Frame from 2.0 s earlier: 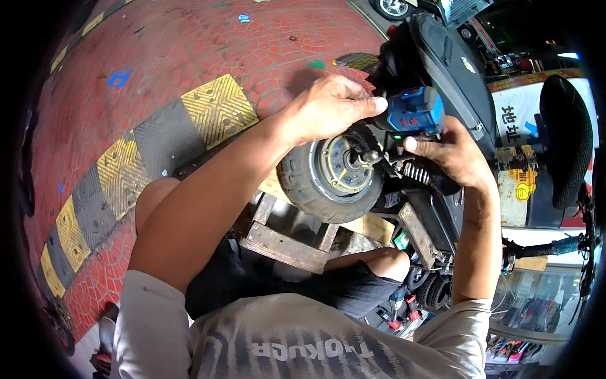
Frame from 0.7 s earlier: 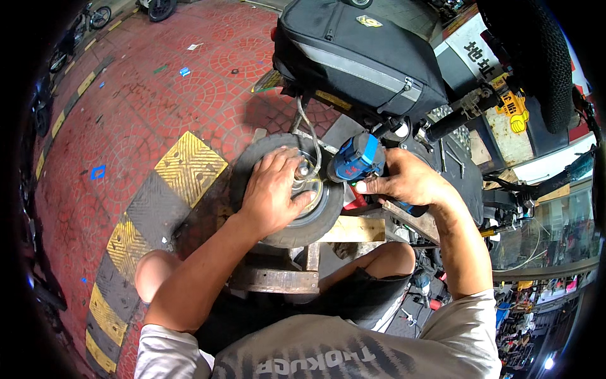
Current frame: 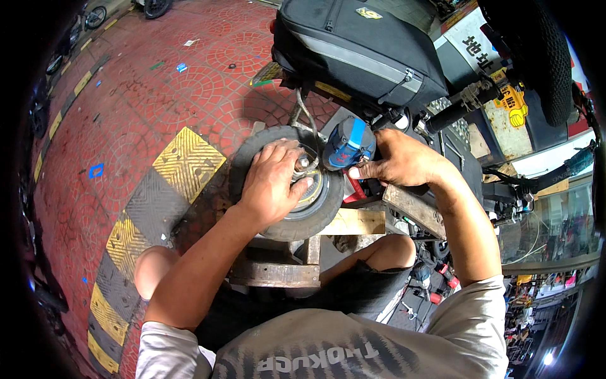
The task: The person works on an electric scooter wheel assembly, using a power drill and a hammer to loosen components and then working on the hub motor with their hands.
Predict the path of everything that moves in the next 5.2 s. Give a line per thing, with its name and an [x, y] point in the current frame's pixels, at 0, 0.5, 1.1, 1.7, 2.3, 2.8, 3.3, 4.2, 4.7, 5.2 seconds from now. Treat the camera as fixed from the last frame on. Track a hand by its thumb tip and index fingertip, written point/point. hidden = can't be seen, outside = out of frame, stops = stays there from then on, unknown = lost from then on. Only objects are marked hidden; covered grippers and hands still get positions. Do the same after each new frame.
blue cordless impact drill: [350, 146] [348, 146] [352, 152] [363, 142] [341, 123] [335, 121] [335, 124] [336, 125] [331, 126] [328, 127]
left hand: [306, 180]/[299, 149] [306, 179]/[299, 148] [305, 180]/[300, 148] [304, 181]/[297, 138] [298, 114]/[297, 127] [297, 121]/[287, 122] [293, 118]/[287, 119] [284, 114]/[286, 119] stops
right hand: [351, 178]/[362, 162] [349, 179]/[357, 162] [351, 184]/[354, 161] [360, 176]/[361, 158] [336, 155]/[343, 140] [331, 151]/[334, 144] [331, 153]/[339, 145] [334, 155]/[339, 145] [333, 154]/[347, 141] [327, 159]/[335, 142]

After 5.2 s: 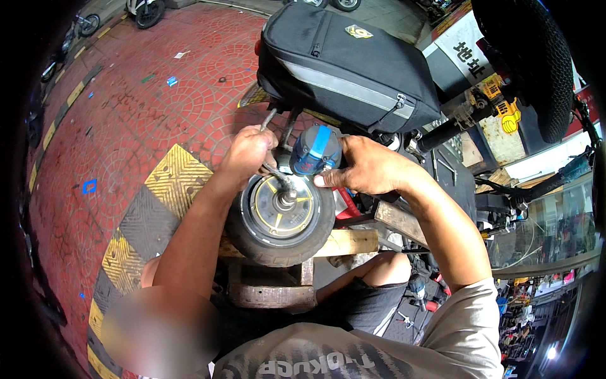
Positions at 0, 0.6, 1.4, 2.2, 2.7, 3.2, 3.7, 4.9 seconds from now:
blue cordless impact drill: [318, 153] [317, 153] [408, 207] [470, 205] stops
scooter wheel with hub motor: [281, 210] [281, 209] [281, 207] [275, 208] [266, 207] [280, 209] stops
red-handled claw hammer: hidden hidden hidden hidden hidden hidden [445, 265] [331, 231]
left hand: [269, 138]/[273, 144] [271, 138]/[275, 143] [272, 139]/[273, 145] [260, 190]/[260, 167] [261, 221]/[256, 166] [276, 230]/[275, 164] [276, 220]/[281, 167] [274, 220]/[272, 170]
right hand: [318, 187]/[326, 166] [317, 186]/[329, 168] [399, 238]/[397, 212] [452, 260]/[458, 255] [317, 346]/[314, 346] [330, 344]/[325, 343] [433, 283]/[430, 270] [345, 256]/[354, 248]

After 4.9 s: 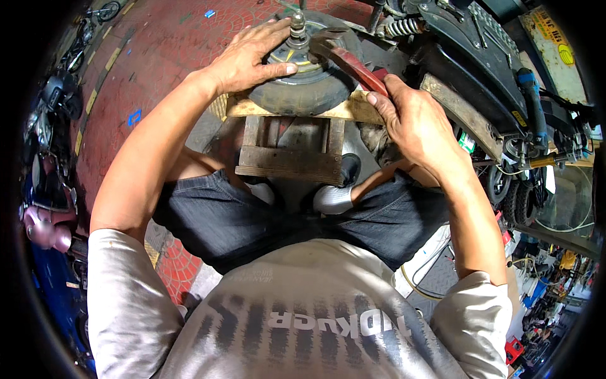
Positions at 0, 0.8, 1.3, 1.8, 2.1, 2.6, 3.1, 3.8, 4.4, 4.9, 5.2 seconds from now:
red-handled claw hammer: [352, 66] [331, 30] [322, 51] [299, 28] [290, 37] outside [328, 6] outside [397, 40] [369, 69] [379, 73]
left hand: [293, 70]/[291, 27] [283, 38]/[255, 28] [280, 51]/[251, 37] [297, 60]/[247, 40] [296, 60]/[248, 39] [289, 48]/[249, 42] [284, 39]/[272, 35] [281, 39]/[268, 39] [282, 33]/[255, 38] [272, 34]/[243, 38] [277, 31]/[243, 35]
right hand: [372, 96]/[387, 98] [354, 70]/[350, 39] [354, 80]/[354, 60] [341, 59]/[319, 23] [335, 55]/[303, 21] [350, 26]/outside [361, 24]/[347, 0] [382, 21]/outside [403, 80]/[407, 42] [391, 113]/[390, 69] [393, 114]/[398, 77]

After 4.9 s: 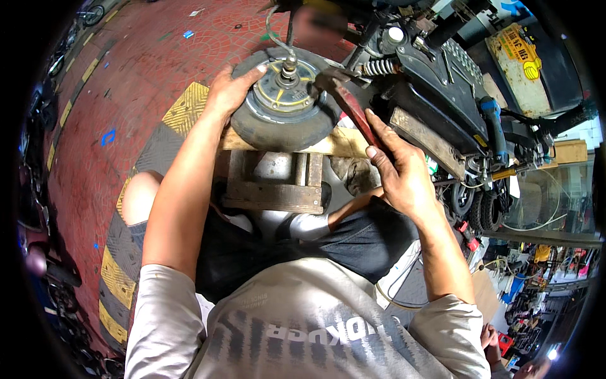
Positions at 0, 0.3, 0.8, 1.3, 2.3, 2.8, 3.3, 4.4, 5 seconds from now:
blue cordless impact drill: [492, 121] [492, 121] [492, 121] [493, 119] [494, 114] [512, 131] [394, 118] [348, 77] [340, 73]
scooter wheel with hub motor: [283, 99] [285, 97] [271, 98] [284, 98] [296, 98] [290, 97] stops
red-handled claw hammer: [354, 112] [362, 115] [460, 213] hidden hidden hidden hidden hidden hidden
left hand: [261, 68]/[231, 67] [268, 66]/[231, 65] [235, 70]/[221, 67] [274, 100]/[265, 59] [290, 121]/[274, 64] [300, 119]/[285, 63] [294, 121]/[293, 64] [298, 116]/[294, 64] [299, 115]/[296, 62]
right hand: [371, 151]/[372, 112] [373, 151]/[378, 118] [448, 239]/[447, 223] [352, 289]/[353, 294] [493, 144]/[510, 131] [505, 146]/[503, 142] [386, 156]/[390, 129] [371, 115]/[370, 85] [375, 108]/[361, 83]

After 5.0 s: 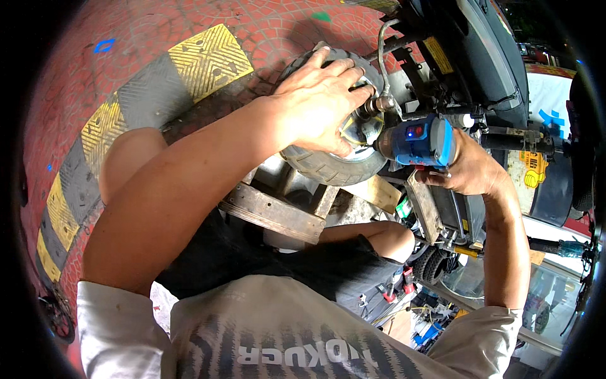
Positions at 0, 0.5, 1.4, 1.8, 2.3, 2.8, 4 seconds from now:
blue cordless impact drill: [419, 143] [417, 145] [417, 139] [416, 136] [409, 129] [405, 123] [400, 121]
left hand: [340, 142]/[367, 84] [341, 143]/[366, 84] [322, 134]/[362, 83] unknown
right hand: [420, 182]/[417, 148] [418, 178]/[419, 150] [417, 177]/[415, 148] [421, 169]/[432, 142] [407, 170]/[404, 138] [401, 163]/[400, 131] [405, 165]/[399, 134]

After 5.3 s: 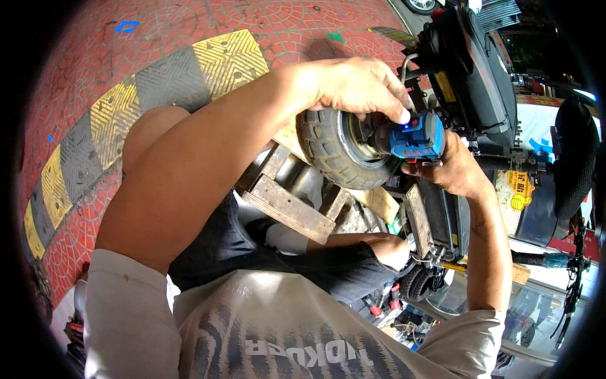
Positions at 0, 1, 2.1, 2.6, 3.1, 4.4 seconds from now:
left hand: [410, 123]/[408, 115] [413, 120]/[403, 118] [417, 122]/[400, 121] [418, 120]/[397, 121] [415, 120]/[394, 126] [414, 123]/[393, 131]

